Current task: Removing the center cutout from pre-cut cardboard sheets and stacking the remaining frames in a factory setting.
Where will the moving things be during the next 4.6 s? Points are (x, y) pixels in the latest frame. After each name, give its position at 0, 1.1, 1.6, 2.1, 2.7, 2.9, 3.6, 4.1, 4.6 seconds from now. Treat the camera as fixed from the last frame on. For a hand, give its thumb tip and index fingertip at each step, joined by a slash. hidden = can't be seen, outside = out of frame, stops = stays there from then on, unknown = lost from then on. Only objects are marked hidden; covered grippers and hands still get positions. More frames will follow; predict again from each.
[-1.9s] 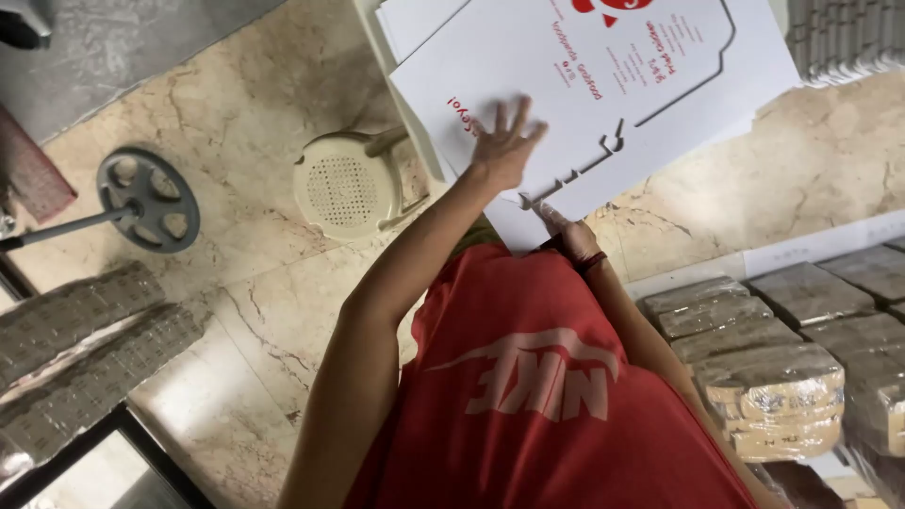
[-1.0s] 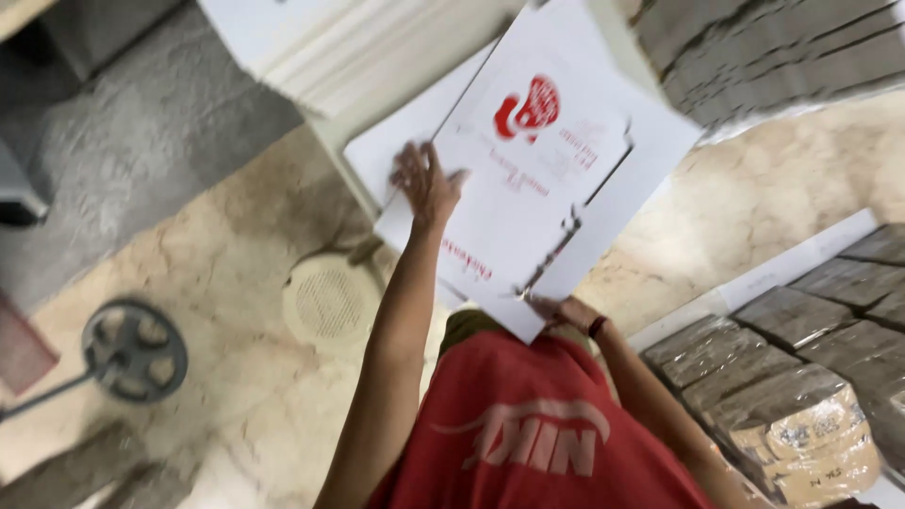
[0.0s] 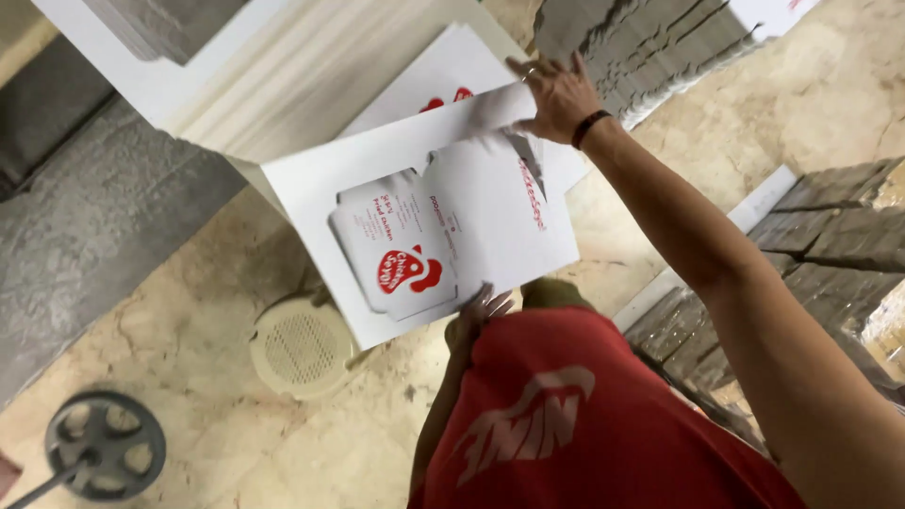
white die-cut cardboard sheet frame: (410, 153) (421, 177) (429, 189) (436, 179) (432, 179) (438, 176) (432, 167) (424, 164) (420, 167)
printed cardboard box cutout: (438, 219) (431, 186) (437, 198) (444, 188) (446, 192) (450, 191) (429, 174) stops
left hand: (470, 306)/(484, 287) (392, 280)/(354, 269) (473, 359)/(447, 337) (458, 312)/(436, 306) (530, 180)/(523, 140) (526, 175)/(518, 130) (521, 166)/(500, 111) (513, 167)/(504, 126) (525, 179)/(512, 124)
right hand: (504, 133)/(506, 61) (528, 126)/(535, 130) (527, 136)/(544, 141) (527, 121)/(530, 130) (526, 124)/(539, 136) (531, 120)/(542, 134) (544, 141)/(563, 153) (555, 129)/(557, 152) (545, 166)/(584, 171)

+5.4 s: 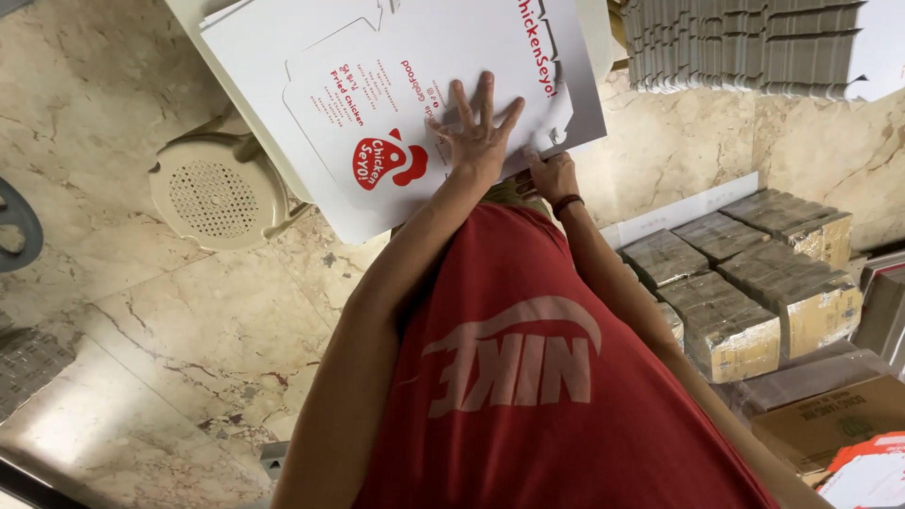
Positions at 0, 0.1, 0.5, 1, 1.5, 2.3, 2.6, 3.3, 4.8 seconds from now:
white die-cut cardboard sheet frame: (410, 88) (413, 89) (415, 89) (413, 92) (413, 87) (428, 57) (440, 64) (437, 62) (410, 66)
printed cardboard box cutout: (424, 96) (424, 97) (427, 97) (431, 99) (427, 95) (435, 73) (442, 82) (441, 83) (415, 86)
left hand: (478, 153)/(522, 99) (478, 152)/(525, 101) (474, 158)/(522, 91) (453, 170)/(464, 100) (429, 153)/(467, 96) (371, 172)/(310, 167) (354, 160)/(290, 159) (359, 187)/(317, 191) (326, 168)/(283, 159)
right hand: (522, 149)/(520, 174) (526, 151)/(522, 178) (519, 154)/(517, 183) (476, 173)/(472, 204) (479, 176)/(465, 192) (562, 58)/(586, 38) (555, 56)/(595, 33) (567, 57)/(586, 23) (541, 45)/(573, 7)

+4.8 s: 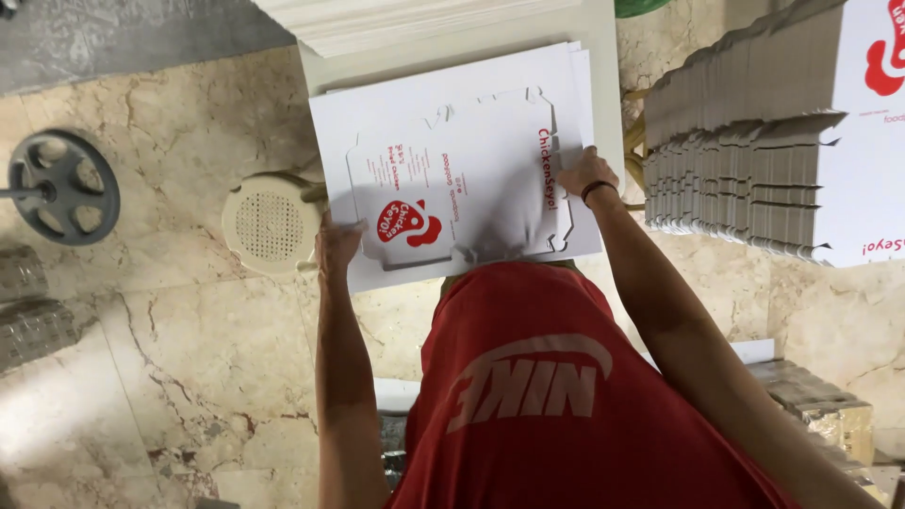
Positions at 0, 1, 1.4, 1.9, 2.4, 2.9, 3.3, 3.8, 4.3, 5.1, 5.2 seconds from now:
white die-cut cardboard sheet frame: (455, 167) (438, 158) outside outside outside outside stops
printed cardboard box cutout: (455, 181) (460, 188) (460, 188) (460, 188) (460, 188) (460, 188) (457, 188) (464, 207) (658, 152) outside outside
left hand: (368, 219)/(338, 206) (341, 274)/(280, 270) outside outside (302, 3)/outside (347, 148)/(297, 113) (395, 217)/(356, 208) (385, 239)/(356, 200) (536, 134)/(538, 80) outside outside
right hand: (558, 175)/(588, 155) (605, 156)/(637, 125) outside outside outside (565, 100)/(580, 69) (534, 198)/(559, 168) (556, 217)/(569, 194) (774, 217)/(780, 211) outside outside

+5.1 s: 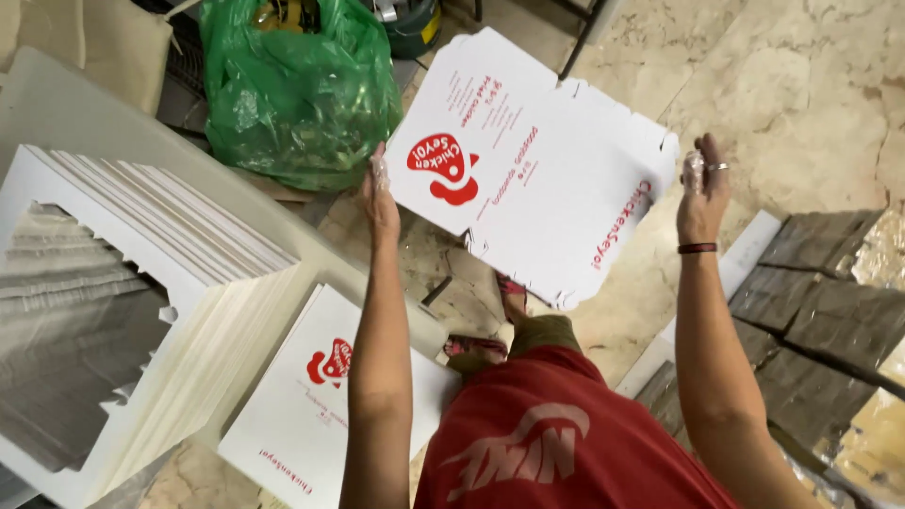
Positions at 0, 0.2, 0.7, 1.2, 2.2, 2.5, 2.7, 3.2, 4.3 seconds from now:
left hand: (382, 160)/(384, 146) (386, 146)/(397, 130) (389, 161)/(369, 150) (290, 435)/(271, 429) (226, 444)/(220, 439) (224, 448)/(217, 440) (229, 443)/(223, 438) (228, 443)/(225, 437) (231, 444)/(231, 439)
right hand: (696, 162)/(706, 146) (678, 149)/(670, 137) (687, 145)/(679, 142) (463, 335)/(456, 320) (451, 363)/(451, 356) (445, 368)/(450, 359) (438, 374)/(447, 367) stops

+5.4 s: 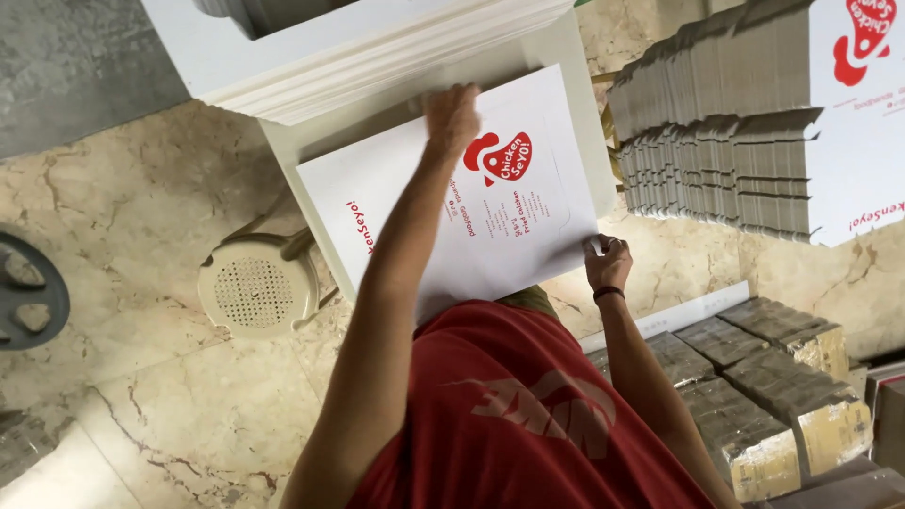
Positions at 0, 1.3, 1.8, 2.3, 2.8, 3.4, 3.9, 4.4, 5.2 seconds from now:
white cardboard sheet with red chicken logo: (452, 198) (467, 204) (464, 206) (460, 203) (451, 197) (458, 224) (470, 234) (467, 241) (462, 238)
left hand: (468, 112)/(473, 104) (313, 176)/(311, 173) (312, 176)/(311, 176) (322, 177)/(310, 152) (488, 108)/(490, 95) (439, 177)/(407, 147) (399, 334)/(372, 325) (555, 245)/(529, 186) (525, 240)/(538, 187)
right hand: (587, 246)/(600, 239) (590, 244)/(598, 238) (590, 245)/(599, 238) (590, 242)/(598, 238) (586, 243)/(599, 238) (570, 270)/(568, 274) (584, 265)/(582, 263) (578, 275)/(580, 278) (541, 170)/(563, 186)

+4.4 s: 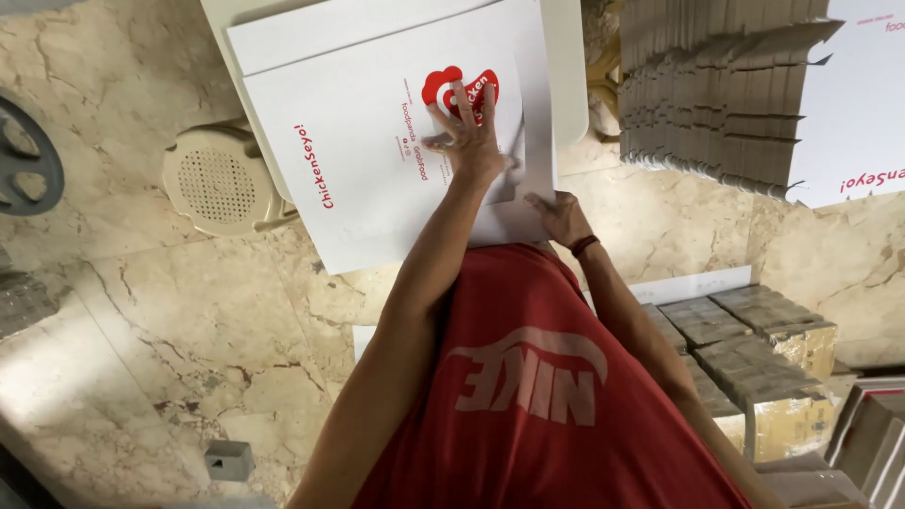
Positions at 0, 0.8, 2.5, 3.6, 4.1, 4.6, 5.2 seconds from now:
white cardboard sheet with red chicken logo: (410, 141) (404, 137) (419, 144) (419, 147) (422, 145) (417, 162) (420, 162)
left hand: (510, 163)/(487, 85) (476, 151)/(497, 88) (416, 207)/(448, 145) (400, 191)/(445, 154) (396, 181)/(447, 147) (361, 184)/(419, 174) (343, 209)/(400, 191)
right hand: (527, 200)/(533, 206) (502, 65)/(525, 90) (509, 227)/(513, 201) (441, 214)/(444, 212) (442, 232)/(438, 221) (455, 222)/(449, 217) (396, 240)/(395, 231)

